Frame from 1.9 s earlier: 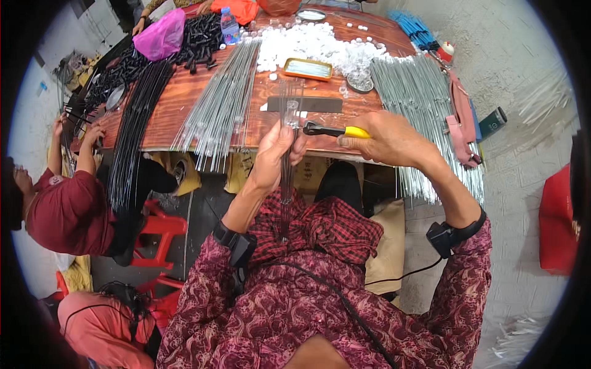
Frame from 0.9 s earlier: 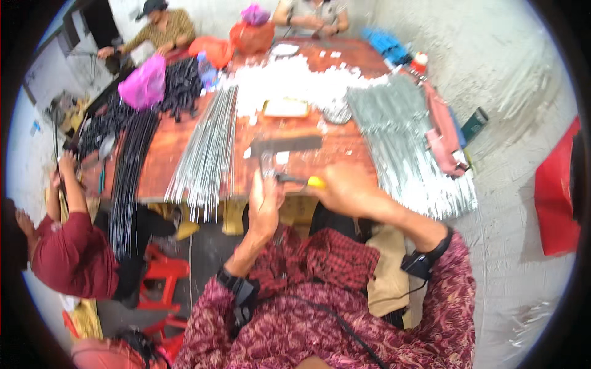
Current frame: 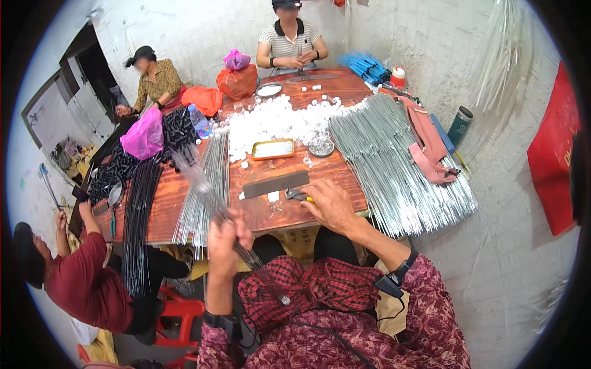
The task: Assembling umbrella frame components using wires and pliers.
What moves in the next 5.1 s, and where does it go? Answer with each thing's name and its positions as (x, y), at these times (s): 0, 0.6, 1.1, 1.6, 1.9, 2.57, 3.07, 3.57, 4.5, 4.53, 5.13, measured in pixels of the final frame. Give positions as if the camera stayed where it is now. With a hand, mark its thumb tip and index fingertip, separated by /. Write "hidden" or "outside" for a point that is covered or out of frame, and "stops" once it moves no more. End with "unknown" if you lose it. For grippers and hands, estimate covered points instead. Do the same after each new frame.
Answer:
assembled umbrella rib frame with plastic hubs: (218, 210) (253, 218) (304, 227) (268, 237) (263, 217) (261, 226) (228, 191) (200, 194) hidden hidden hidden
left hand: (230, 222)/(234, 215) (170, 196)/(174, 189) (223, 215)/(233, 204) (236, 221)/(239, 208) (263, 216)/(266, 198) (271, 290)/(276, 270) (203, 229)/(202, 218) (191, 205)/(185, 194) (191, 210)/(187, 196) (193, 210)/(189, 196) (232, 211)/(232, 201)
right hand: (306, 204)/(308, 188) (330, 248)/(306, 252) (349, 250)/(330, 220) (342, 265)/(325, 257) (329, 267)/(325, 275) (335, 247)/(345, 241) (327, 173)/(331, 156) (369, 186)/(377, 179) (373, 166)/(374, 174) (371, 171)/(376, 176) (370, 171)/(372, 177)

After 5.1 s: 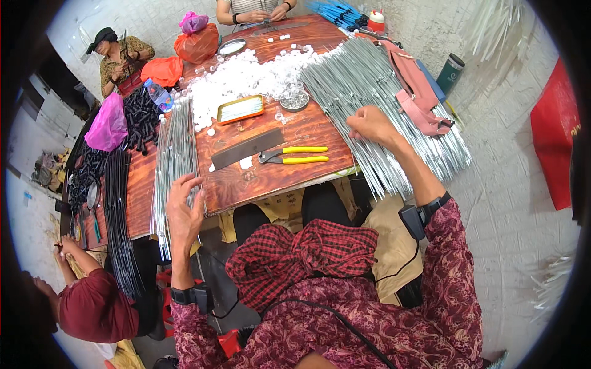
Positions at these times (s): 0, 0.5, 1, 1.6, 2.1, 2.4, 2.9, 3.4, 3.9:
bunch of loose silver umbrella ribs: (356, 134) (347, 135) (373, 92) (377, 93) (358, 65) (342, 55) (287, 83) (241, 147) (179, 129)
left hand: (201, 194)/(199, 182) (226, 199)/(226, 187) (225, 199)/(224, 189) (235, 197)/(235, 189) (253, 190)/(256, 183) (257, 189)/(261, 184) (259, 193)/(265, 186) (255, 166)/(265, 150) (197, 147)/(213, 132)
right hand: (350, 124)/(352, 130) (342, 129)/(350, 129) (358, 83)/(348, 88) (360, 81)/(349, 83) (358, 64)/(348, 70) (347, 62)/(339, 73) (305, 88)/(297, 105) (269, 158)/(266, 173) (213, 154)/(195, 135)

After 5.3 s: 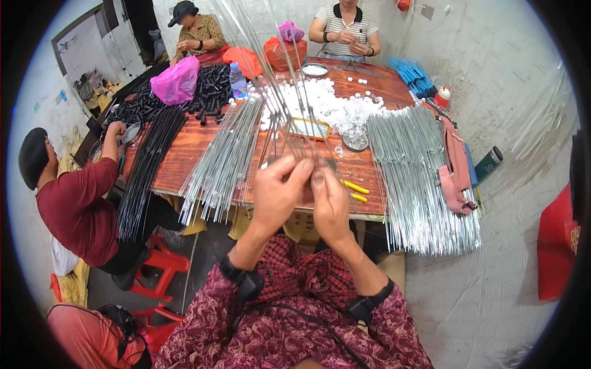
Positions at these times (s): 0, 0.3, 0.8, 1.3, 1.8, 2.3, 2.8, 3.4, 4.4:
bunch of loose silver umbrella ribs: (294, 138) (277, 129) (259, 125) (293, 146) (295, 157) (294, 163) (300, 168) (302, 170) (306, 171)
left hand: (308, 161)/(314, 162) (283, 142)/(290, 144) (255, 129)/(269, 129) (294, 145)/(299, 138) (289, 144)/(295, 138) (294, 156)/(300, 150) (295, 160)/(304, 149) (299, 162)/(305, 155) (300, 162)/(301, 154)
right hand: (318, 171)/(307, 171) (339, 152)/(322, 157) (369, 154)/(356, 157) (315, 166)/(307, 166) (315, 184)/(312, 187) (313, 195)/(312, 197) stops

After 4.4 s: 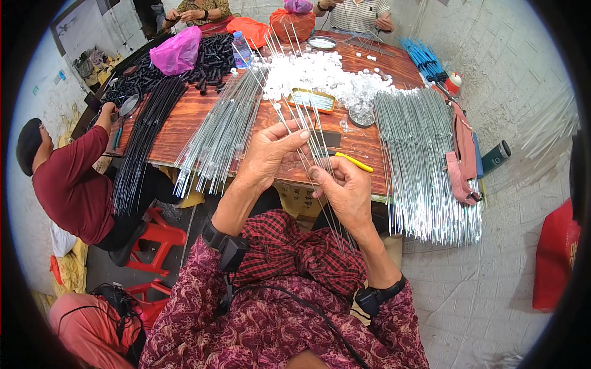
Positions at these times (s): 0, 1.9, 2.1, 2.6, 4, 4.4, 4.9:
bunch of loose silver umbrella ribs: (309, 143) (307, 143) (307, 143) (294, 146) (298, 145) (299, 138) (313, 142)
single silver umbrella rib: hidden hidden hidden hidden (397, 130) (395, 130) (335, 151)
right hand: (315, 171)/(315, 170) (325, 166)/(316, 168) (327, 164)/(317, 166) (311, 174)/(316, 179) (403, 140)/(399, 143) (398, 134)/(405, 138) (337, 158)/(341, 158)

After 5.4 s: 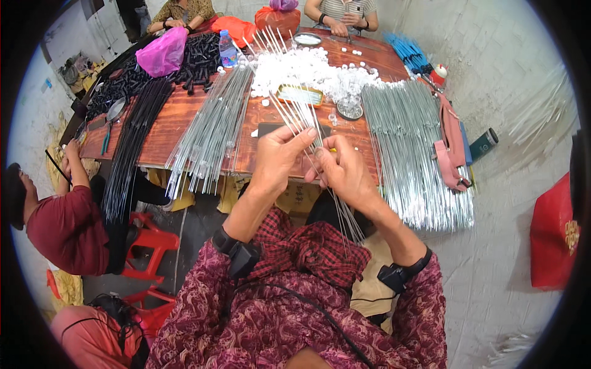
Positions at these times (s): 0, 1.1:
bunch of loose silver umbrella ribs: (309, 138) (330, 115)
left hand: (312, 132)/(315, 130) (323, 103)/(307, 64)
right hand: (322, 151)/(321, 155) (331, 105)/(321, 112)

